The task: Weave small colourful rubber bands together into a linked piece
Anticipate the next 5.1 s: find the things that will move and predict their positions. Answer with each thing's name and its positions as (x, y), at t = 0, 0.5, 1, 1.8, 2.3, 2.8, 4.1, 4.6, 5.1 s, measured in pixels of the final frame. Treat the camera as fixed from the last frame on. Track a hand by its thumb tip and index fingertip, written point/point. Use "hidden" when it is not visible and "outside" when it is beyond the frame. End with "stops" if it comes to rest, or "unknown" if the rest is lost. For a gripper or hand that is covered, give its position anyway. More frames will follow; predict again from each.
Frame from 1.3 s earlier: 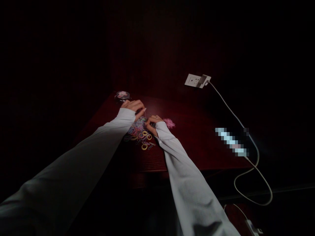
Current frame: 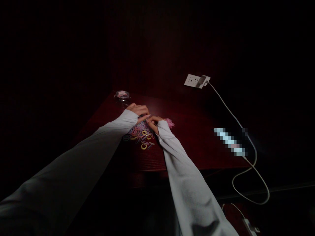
right hand: (144, 119)/(147, 125) (150, 112)/(151, 120) (152, 112)/(151, 118) (149, 111)/(151, 119) (150, 110)/(151, 119) (151, 111)/(151, 119) (150, 111)/(150, 120) (151, 111)/(151, 120) (154, 113)/(154, 120)

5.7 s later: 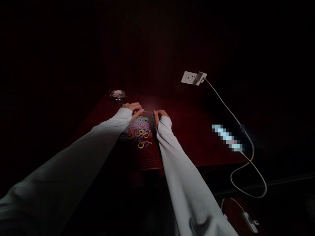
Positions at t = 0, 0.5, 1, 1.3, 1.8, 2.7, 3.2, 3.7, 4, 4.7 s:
left hand: (143, 110)/(140, 114) (144, 114)/(142, 117) (139, 107)/(137, 111) (144, 113)/(143, 117) (144, 113)/(143, 116) (143, 114)/(141, 118) (140, 108)/(137, 113) (142, 126)/(145, 118) (142, 124)/(143, 121) (143, 120)/(142, 118)
right hand: (153, 109)/(152, 117) (149, 110)/(149, 118) (160, 108)/(157, 115) (148, 110)/(147, 118) (152, 111)/(152, 117) (177, 113)/(174, 119) (163, 112)/(161, 114) (158, 112)/(157, 115) (156, 113)/(155, 115) (150, 115)/(149, 118)

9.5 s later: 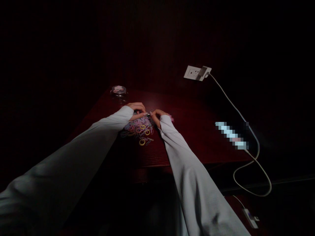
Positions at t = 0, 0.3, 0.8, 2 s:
left hand: (147, 113)/(145, 116) (148, 114)/(143, 115) (147, 113)/(143, 116) (143, 110)/(140, 111)

